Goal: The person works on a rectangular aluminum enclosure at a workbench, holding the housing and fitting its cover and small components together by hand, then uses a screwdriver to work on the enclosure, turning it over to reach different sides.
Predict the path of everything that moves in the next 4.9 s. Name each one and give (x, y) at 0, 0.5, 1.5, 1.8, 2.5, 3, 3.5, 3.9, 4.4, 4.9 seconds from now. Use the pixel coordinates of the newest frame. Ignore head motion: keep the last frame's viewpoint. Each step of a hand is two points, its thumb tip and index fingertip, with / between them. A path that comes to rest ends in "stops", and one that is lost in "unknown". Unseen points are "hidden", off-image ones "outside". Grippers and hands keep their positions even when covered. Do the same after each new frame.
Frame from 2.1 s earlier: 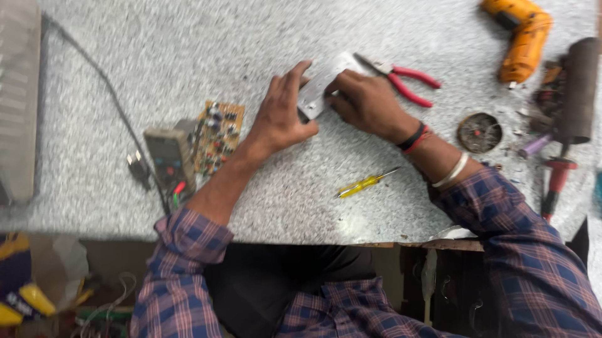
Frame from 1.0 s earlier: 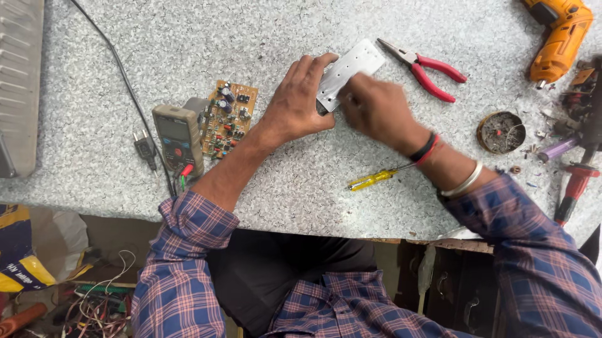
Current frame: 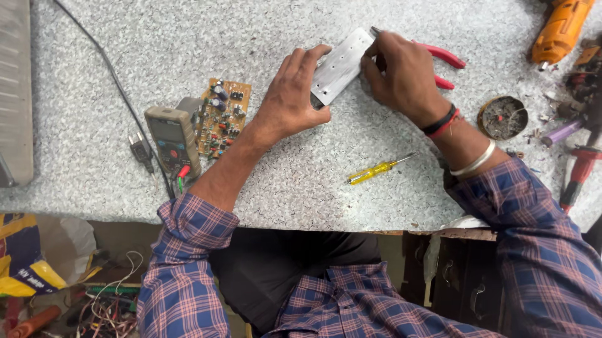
rectangular aluminum enclosure with holes: (342, 66) (339, 68) (332, 77) (333, 78) (334, 88) (320, 111) (312, 127) (320, 123) (320, 122) (322, 118)
small dark scraping piece: hidden hidden hidden (380, 46) (371, 58) (359, 69) (347, 79) (340, 85) hidden hidden
left hand: (325, 108)/(327, 47) (324, 111)/(325, 51) (313, 119)/(317, 64) (313, 119)/(317, 67) (323, 129)/(329, 72) (334, 134)/(331, 63) (332, 104)/(321, 82) (328, 77)/(316, 77) (328, 73)/(316, 73) (330, 66)/(318, 66)
right hand: (353, 66)/(364, 63) (359, 67)/(362, 65) (359, 62)/(367, 57) (375, 29)/(370, 41) (369, 57)/(366, 49) (346, 93)/(340, 86) (350, 85)/(348, 72) (346, 89)/(339, 82) (340, 101)/(336, 95) (329, 90)/(324, 89)

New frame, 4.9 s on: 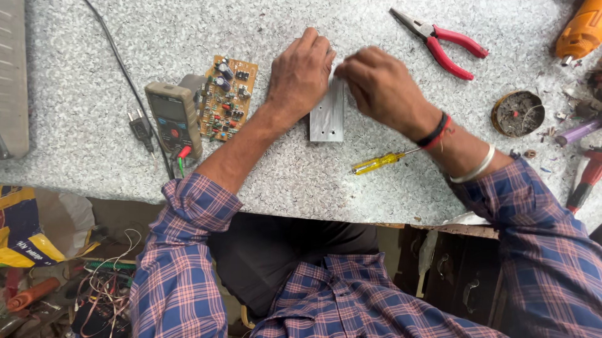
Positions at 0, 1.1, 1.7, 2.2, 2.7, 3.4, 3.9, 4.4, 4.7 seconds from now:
rectangular aluminum enclosure with holes: (328, 104) (323, 109) (317, 113) (318, 110) (317, 110) (314, 114) stops
left hand: (340, 50)/(327, 49) (331, 58)/(321, 58) (325, 59)/(314, 60) (326, 58)/(314, 60) (324, 58)/(314, 60) (324, 58)/(313, 59) (331, 66)/(320, 66) stops
right hand: (338, 75)/(332, 74) (338, 100)/(330, 88) (333, 106)/(329, 94) (334, 110)/(332, 99) (330, 107)/(329, 100) (322, 109)/(322, 105) (328, 100)/(329, 91) (328, 109)/(325, 98) (328, 107)/(328, 103)

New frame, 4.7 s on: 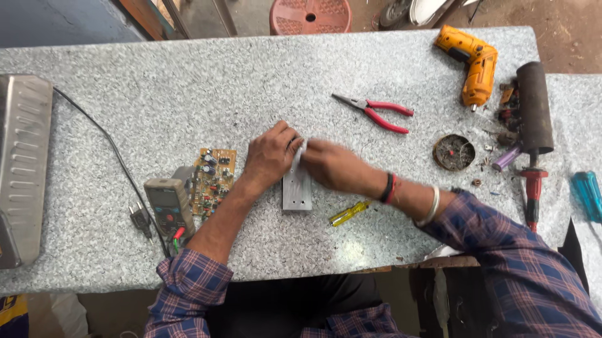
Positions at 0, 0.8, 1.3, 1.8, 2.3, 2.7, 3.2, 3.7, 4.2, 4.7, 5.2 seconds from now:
right hand: (305, 171)/(304, 168) (302, 174)/(303, 168) (307, 160)/(308, 154) (305, 171)/(301, 166) (305, 174)/(310, 165) (307, 172)/(313, 166) (306, 174)/(310, 169) (306, 170)/(312, 167) (304, 174)/(310, 169) (305, 172)/(311, 165) (307, 169)/(311, 164)

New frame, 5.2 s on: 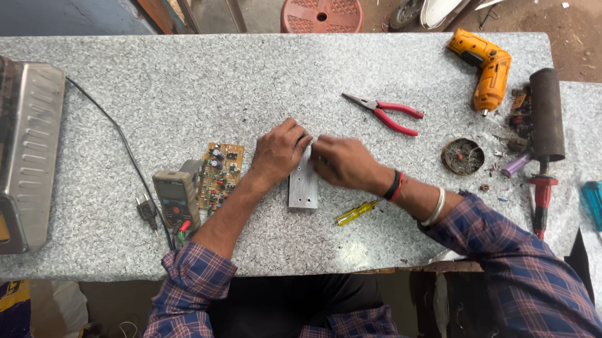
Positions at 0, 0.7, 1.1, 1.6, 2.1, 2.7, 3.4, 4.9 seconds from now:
right hand: (313, 168)/(317, 163) (311, 168)/(314, 161) (311, 175)/(311, 166) (305, 185)/(311, 176) (306, 171)/(305, 160) (309, 165)/(308, 157) (308, 174)/(310, 166) (311, 167)/(312, 160)

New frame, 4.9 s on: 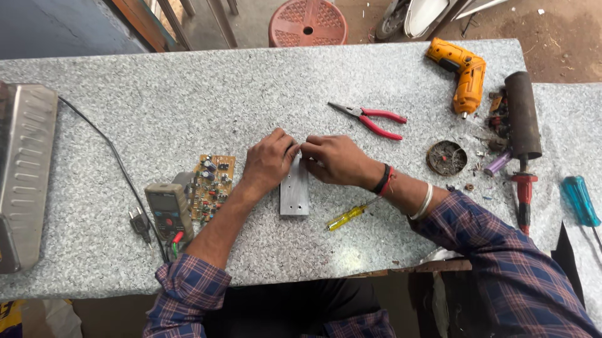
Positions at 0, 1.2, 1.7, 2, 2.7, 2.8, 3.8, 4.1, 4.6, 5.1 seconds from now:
right hand: (303, 175)/(303, 167) (297, 186)/(303, 181) (304, 175)/(304, 168) (306, 166)/(309, 161) (296, 199)/(302, 192) (297, 192)/(301, 184) (292, 191)/(296, 184) (297, 184)/(297, 177) (301, 174)/(302, 166) (298, 178)/(300, 171)

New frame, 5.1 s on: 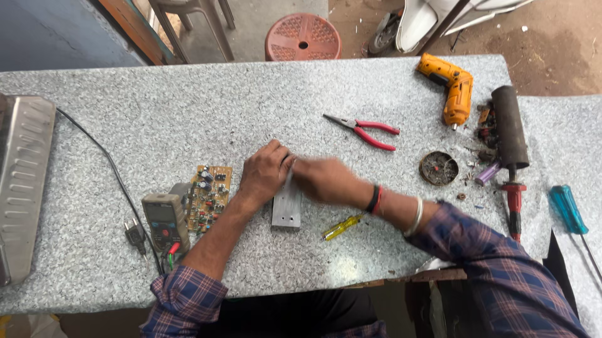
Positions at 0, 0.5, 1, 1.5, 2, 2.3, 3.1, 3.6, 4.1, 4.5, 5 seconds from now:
right hand: (294, 188)/(296, 181) (291, 200)/(293, 193) (296, 185)/(297, 177) (296, 185)/(297, 179) (293, 202)/(296, 195) (293, 199)/(297, 193) (296, 193)/(298, 187) (294, 190)/(293, 181) (292, 197)/(294, 190) (295, 189)/(294, 181) (295, 184)/(298, 176)

